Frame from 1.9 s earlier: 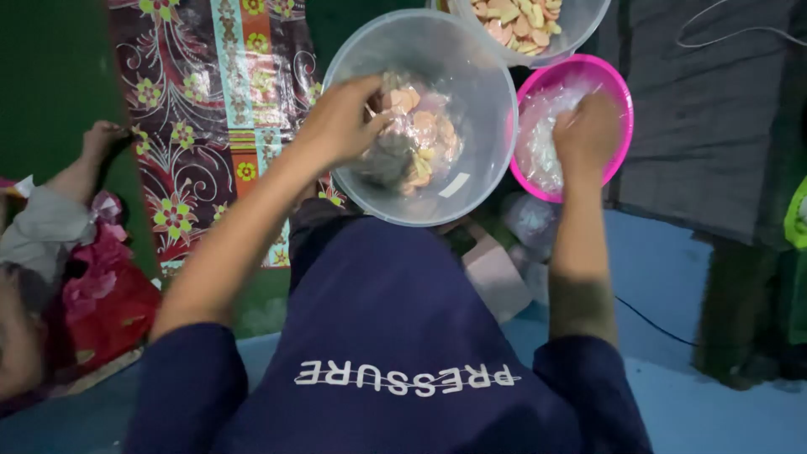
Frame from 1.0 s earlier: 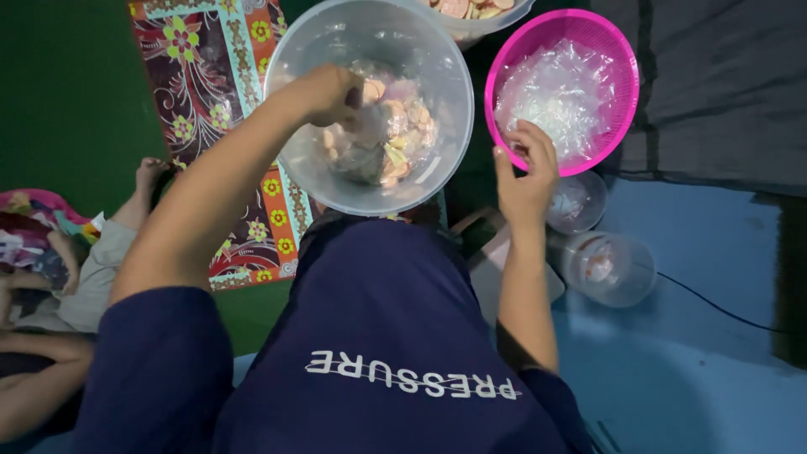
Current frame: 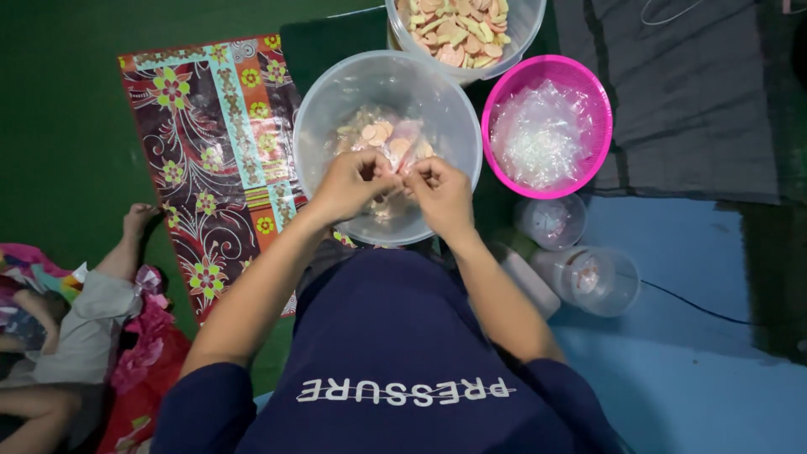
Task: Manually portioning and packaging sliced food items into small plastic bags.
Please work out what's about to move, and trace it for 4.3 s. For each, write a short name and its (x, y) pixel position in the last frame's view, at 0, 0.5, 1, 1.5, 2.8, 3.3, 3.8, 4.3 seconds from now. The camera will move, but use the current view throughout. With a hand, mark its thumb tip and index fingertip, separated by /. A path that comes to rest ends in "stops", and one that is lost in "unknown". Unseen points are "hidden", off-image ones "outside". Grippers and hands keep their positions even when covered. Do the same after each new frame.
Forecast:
small plastic bag of sausage slices: (400, 154) (407, 147) (406, 149) (442, 147) hidden hidden hidden hidden
small plastic bag of sausage slices: hidden hidden hidden hidden (434, 179) (413, 174) (394, 157) (403, 159)
left hand: (398, 181)/(391, 176) (370, 154)/(400, 149) (387, 156)/(382, 146) (430, 140)/(425, 139) (435, 193)/(432, 186) (405, 173)/(405, 178) (373, 168)/(384, 162) (408, 166)/(402, 147)
right hand: (410, 172)/(408, 172) (419, 158)/(446, 128) (416, 160)/(425, 150) (475, 158)/(486, 158) (429, 191)/(437, 180) (417, 186)/(422, 188) (414, 169)/(410, 161) (410, 173)/(415, 157)

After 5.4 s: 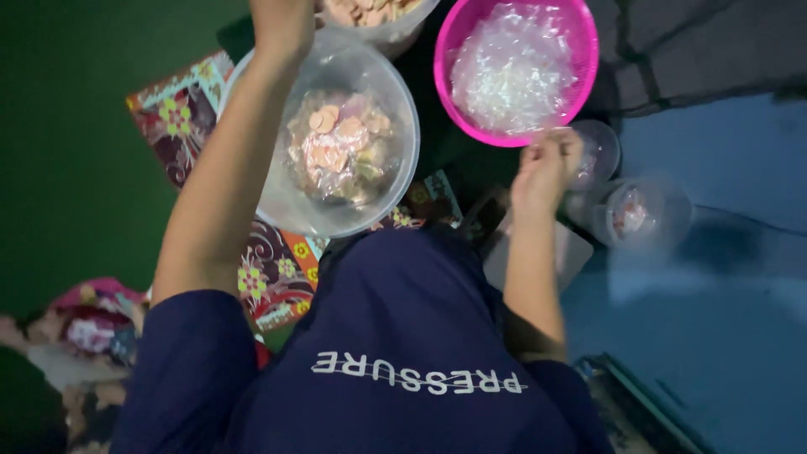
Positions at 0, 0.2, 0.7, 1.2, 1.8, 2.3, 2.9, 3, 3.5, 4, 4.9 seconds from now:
small plastic bag of sausage slices: (550, 136) (581, 85) hidden hidden hidden hidden hidden hidden hidden hidden hidden
small plastic bag of yellow food strips: hidden hidden (355, 145) (347, 163) (318, 171) (309, 153) (332, 147) (362, 107) outside (484, 83) hidden
left hand: outside/(331, 15) (327, 81)/(330, 89) (346, 151)/(351, 153) (346, 188)/(339, 176) (324, 188)/(319, 186) (297, 179)/(307, 167) (299, 162)/(297, 141) (287, 161)/(281, 139) (258, 201)/(260, 190) (270, 171)/(271, 155) (322, 125)/(321, 111)
right hand: (537, 144)/(557, 137) (579, 100)/(582, 89) (501, 126)/(505, 94) (352, 176)/(350, 148) (324, 172)/(330, 171) (325, 168)/(329, 168) (363, 139)/(361, 134) (384, 98)/(385, 91) outside (492, 105)/(487, 82) (424, 166)/(431, 141)

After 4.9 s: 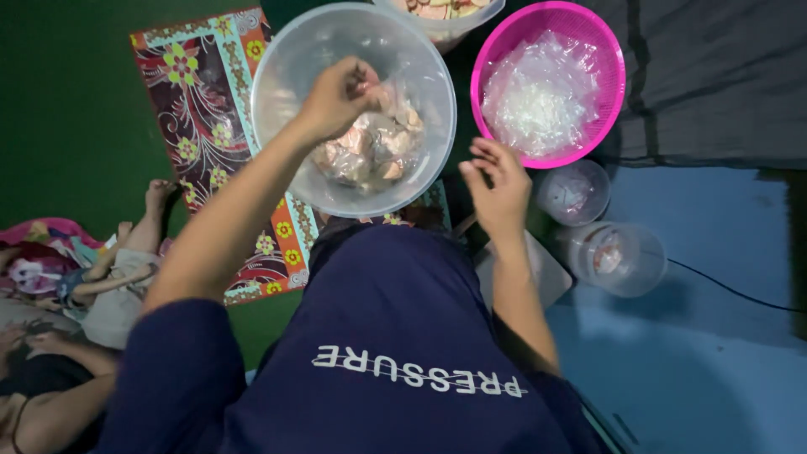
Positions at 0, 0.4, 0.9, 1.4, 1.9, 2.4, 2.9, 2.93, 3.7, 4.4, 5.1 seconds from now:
small plastic bag of sausage slices: (381, 97) (367, 137) (347, 162) (340, 148) (352, 141) (376, 144) (411, 151) (415, 152) (539, 117) hidden hidden
small plastic bag of sausage slices: hidden hidden hidden hidden hidden hidden hidden hidden hidden (369, 130) (335, 146)
left hand: (374, 101)/(376, 87) (368, 156)/(360, 115) (344, 173)/(350, 173) (325, 155)/(332, 146) (325, 150)/(321, 130) (353, 155)/(362, 135) (401, 154)/(398, 146) (406, 153)/(403, 145) (362, 134)/(367, 122) (362, 153)/(361, 135) (332, 164)/(337, 164)
right hand: (466, 163)/(477, 140) (381, 139)/(386, 130) (355, 161)/(364, 157) (352, 156)/(353, 158) (370, 137)/(369, 121) (397, 141)/(404, 132) (433, 152)/(440, 145) (439, 153)/(446, 147) (533, 138)/(530, 123) (405, 158)/(423, 125) (339, 163)/(347, 148)

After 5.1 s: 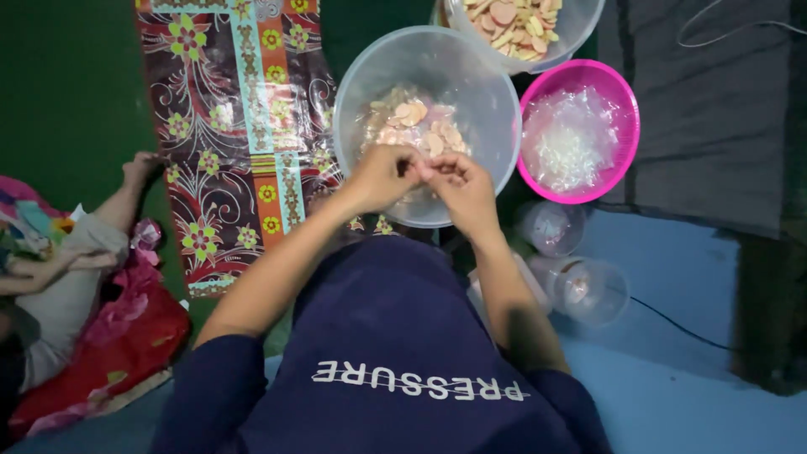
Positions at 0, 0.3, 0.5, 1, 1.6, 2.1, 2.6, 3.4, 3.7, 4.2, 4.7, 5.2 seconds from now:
small plastic bag of sausage slices: (425, 158) (424, 160) (429, 155) (446, 150) (464, 147) (573, 193) (591, 146) hidden hidden hidden hidden hidden
small plastic bag of sausage slices: hidden hidden hidden hidden hidden hidden hidden (424, 116) (455, 166) (438, 161) (442, 165) (463, 171)
left hand: (423, 174)/(428, 175) (414, 167)/(408, 163) (413, 170)/(420, 174) (433, 150)/(435, 137) (451, 141)/(450, 136) (512, 23)/(500, 23) (400, 140)/(405, 128) (415, 116)/(418, 111) (438, 177)/(443, 168) (420, 155)/(420, 148) (438, 179)/(430, 178) (436, 170)/(449, 172)
right hand: (423, 174)/(431, 161) (431, 176)/(435, 174) (433, 172)/(435, 170) (459, 155)/(459, 146) (493, 151)/(496, 151) (568, 201)/(576, 205) (589, 167)/(603, 138) (528, 187)/(536, 185) (460, 185)/(499, 135) (464, 150)/(473, 143) (437, 179)/(440, 176) (466, 179)/(472, 183)

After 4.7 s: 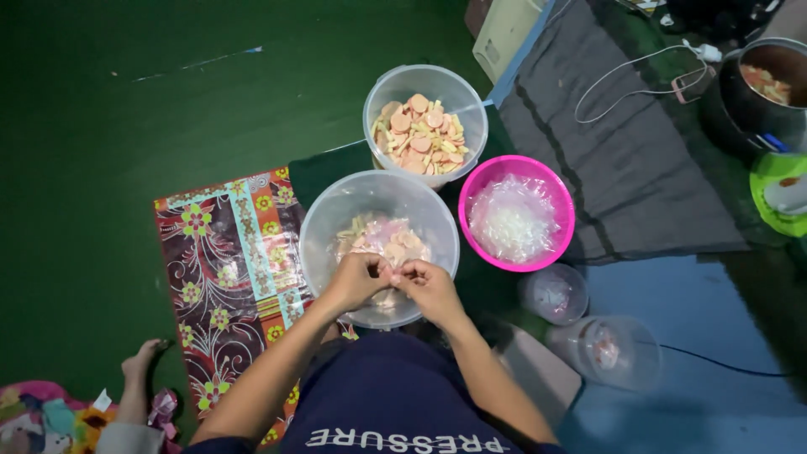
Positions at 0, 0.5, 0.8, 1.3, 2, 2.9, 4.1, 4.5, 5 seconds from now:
small plastic bag of sausage slices: (395, 265) (411, 265) (419, 262) (429, 248) (405, 246) (549, 269) hidden hidden hidden
small plastic bag of sausage slices: hidden hidden hidden hidden hidden hidden (404, 227) (407, 249) (379, 250)
left hand: (395, 277)/(389, 278) (388, 270)/(400, 269) (400, 265)/(411, 261) (415, 251)/(419, 243) (404, 251)/(397, 234) unknown
right hand: (393, 278)/(395, 274) (417, 272)/(422, 273) (422, 262)/(427, 257) (443, 243)/(439, 239) (419, 245)/(423, 239) (542, 268)/(553, 274) (488, 257)/(489, 248) (408, 250)/(412, 247) (388, 264)/(393, 263)

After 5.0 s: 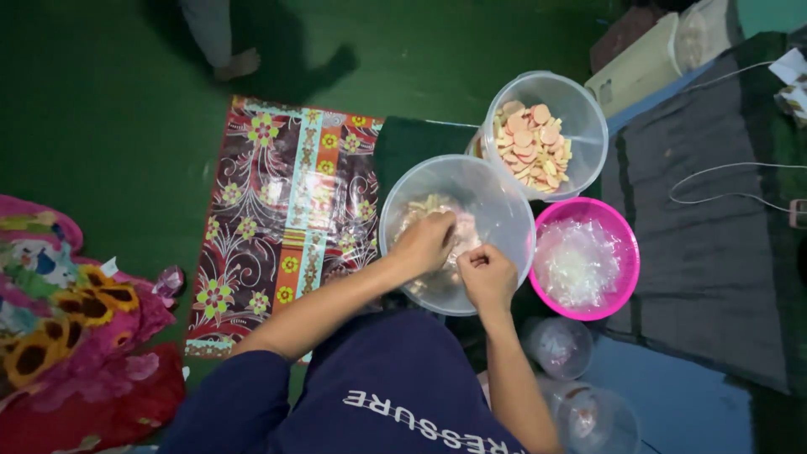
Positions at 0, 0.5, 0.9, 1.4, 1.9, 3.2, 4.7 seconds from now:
small plastic bag of sausage slices: (462, 240) (477, 246) (489, 256) (494, 256) (510, 271) (608, 208) hidden
left hand: (449, 240)/(451, 233) (464, 247)/(456, 238) (483, 256)/(485, 248) (487, 263)/(488, 253) (505, 277)/(504, 265) (482, 241)/(487, 225) (435, 233)/(443, 234)
right hand: (464, 256)/(468, 257) (492, 258)/(491, 257) (496, 261)/(502, 256) (501, 264)/(505, 258) (518, 276)/(520, 266) (618, 212)/(619, 212) (589, 176)/(590, 176)

